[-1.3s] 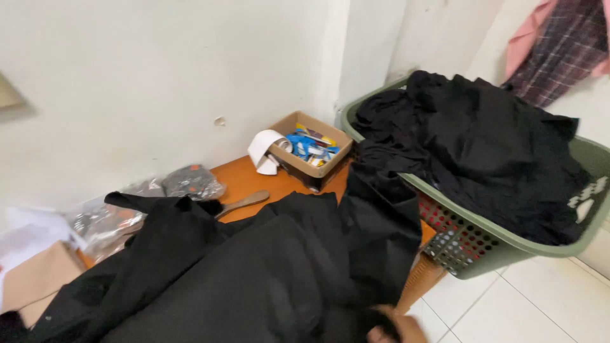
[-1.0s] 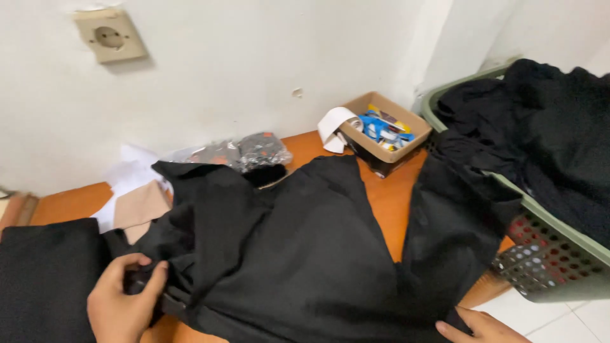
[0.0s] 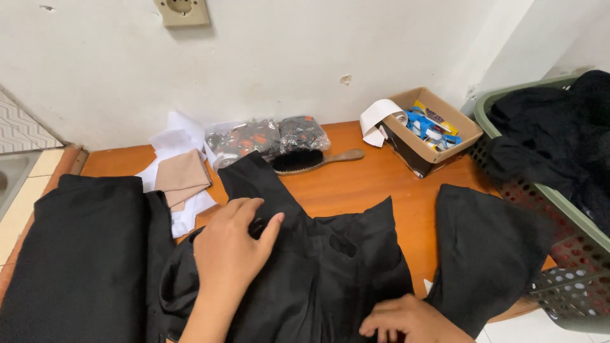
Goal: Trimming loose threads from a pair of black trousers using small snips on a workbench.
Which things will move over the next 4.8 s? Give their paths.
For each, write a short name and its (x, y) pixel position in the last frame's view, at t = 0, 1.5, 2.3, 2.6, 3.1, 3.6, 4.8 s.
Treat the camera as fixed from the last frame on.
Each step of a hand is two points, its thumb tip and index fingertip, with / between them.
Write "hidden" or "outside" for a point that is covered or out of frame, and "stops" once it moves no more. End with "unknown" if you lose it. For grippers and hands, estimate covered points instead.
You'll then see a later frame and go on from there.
black trousers: (319, 276) (305, 254) (324, 256) stops
small black thread snips: hidden (205, 184) (290, 204) stops
left hand: (275, 215)/(259, 204) (235, 177)/(229, 185) (313, 213)/(310, 216) (307, 207)/(303, 210) stops
right hand: (369, 342)/(361, 330) (314, 193)/(306, 185) (326, 181)/(319, 184) (316, 216)/(313, 204) (329, 192)/(328, 199) (322, 187)/(323, 190) (371, 149)/(390, 115)

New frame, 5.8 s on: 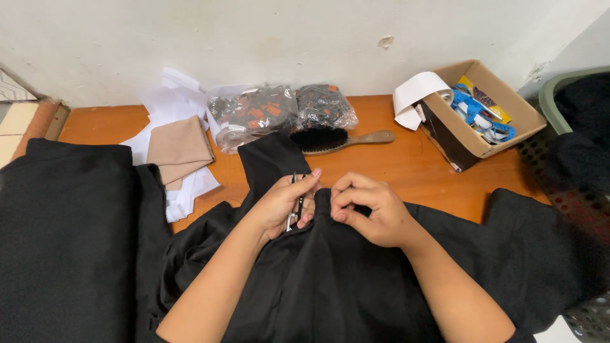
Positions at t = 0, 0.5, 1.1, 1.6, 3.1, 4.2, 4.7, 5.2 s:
small black thread snips: (295, 202) (297, 193) (303, 193) (308, 200) hidden (320, 201) (399, 169) (360, 198)
left hand: (320, 168)/(315, 194) (328, 194)/(323, 196) (330, 209)/(332, 199) (337, 209)/(332, 198) (323, 199)/(328, 198) (339, 220)/(332, 190) (335, 212)/(330, 183) (334, 208)/(322, 192)
right hand: (330, 211)/(330, 214) (348, 180)/(343, 185) (338, 202)/(339, 194) (342, 198)/(343, 184) (340, 200)/(339, 198) (331, 207)/(323, 193) (419, 146)/(401, 145) (327, 213)/(337, 198)

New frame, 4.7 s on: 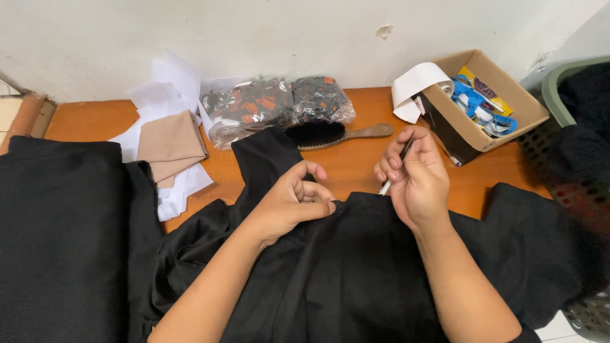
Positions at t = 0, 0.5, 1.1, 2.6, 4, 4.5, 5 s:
small black thread snips: (397, 164) (358, 194) (362, 197) (375, 202) (365, 194) (357, 201) (356, 202)
left hand: (332, 209)/(326, 179) (331, 206)/(318, 189) (323, 207)/(329, 209) (344, 201)/(346, 207) (352, 206)/(353, 197) (356, 212)/(355, 199) (353, 213)/(354, 201)
right hand: (419, 140)/(400, 139) (324, 210)/(334, 195) (337, 211)/(336, 205) (352, 186)/(352, 201) (373, 171)/(383, 198) (361, 175)/(379, 204) (363, 173)/(383, 205)

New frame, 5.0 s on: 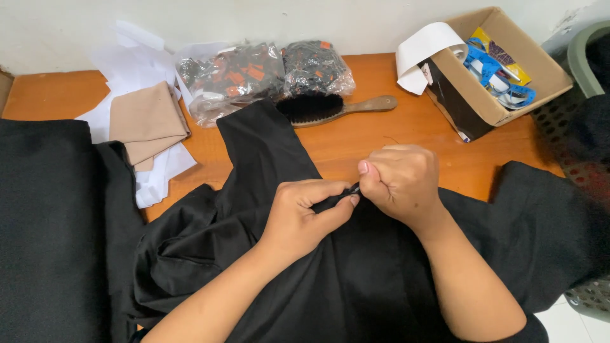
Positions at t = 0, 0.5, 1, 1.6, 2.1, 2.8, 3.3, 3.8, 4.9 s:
small black thread snips: (356, 188) (354, 190) (352, 193) (363, 180) (351, 188) (351, 189) (350, 188) (367, 178) (381, 178)
left hand: (353, 200)/(354, 186) (353, 200)/(357, 190) (352, 200)/(356, 192) (352, 198)/(354, 191) (350, 196)/(354, 191) (351, 197)/(356, 191) (349, 196)/(355, 189) (349, 193)/(354, 187) (331, 181)/(334, 184)
right hand: (365, 155)/(387, 190) (361, 156)/(380, 193) (359, 157)/(374, 197) (365, 148)/(368, 179) (360, 161)/(378, 187) (358, 160)/(378, 187) (362, 153)/(381, 188) (382, 161)/(370, 180) (341, 175)/(341, 179)

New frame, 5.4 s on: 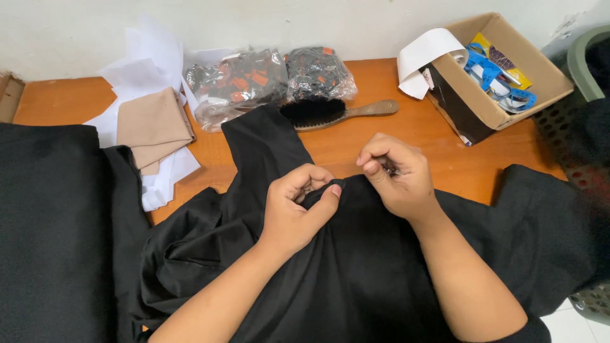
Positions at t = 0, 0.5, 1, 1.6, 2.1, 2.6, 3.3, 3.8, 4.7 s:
small black thread snips: (387, 167) (364, 181) (356, 181) (357, 180) (388, 162) (380, 179) (388, 197) (393, 189) (382, 200)
left hand: (337, 186)/(338, 186) (338, 188)/(342, 183) (340, 187)/(343, 184) (341, 186)/(345, 183) (331, 178)/(340, 179) (332, 193)/(337, 198) (337, 205)/(341, 197) (333, 200)/(339, 180) (335, 220)/(332, 202)
right hand: (363, 161)/(359, 164) (371, 151)/(385, 188) (367, 152)/(387, 190) (368, 149)/(388, 192) (357, 153)/(348, 164) (342, 179)/(348, 185) (335, 210)/(339, 200) (350, 194)/(350, 193) (344, 197)/(344, 206)

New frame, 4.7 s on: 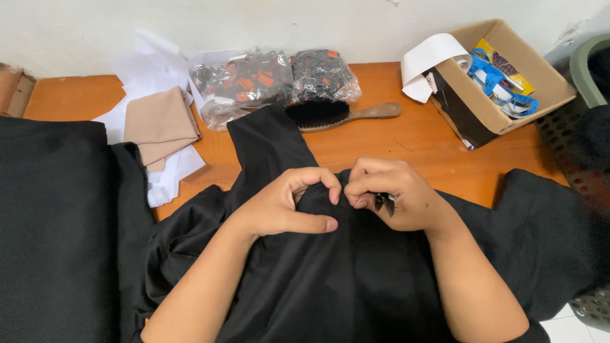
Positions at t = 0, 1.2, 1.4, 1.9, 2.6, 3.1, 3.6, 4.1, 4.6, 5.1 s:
small black thread snips: (384, 201) (407, 176) (409, 181) (363, 196) (353, 196) stops
left hand: (338, 219)/(335, 201) (331, 201)/(321, 190) (329, 200)/(317, 187) stops
right hand: (347, 197)/(347, 206) (401, 200)/(377, 174) (442, 201)/(384, 180) (367, 167)/(380, 188) (364, 164)/(383, 194) (365, 166)/(388, 196) (364, 165)/(385, 194) stops

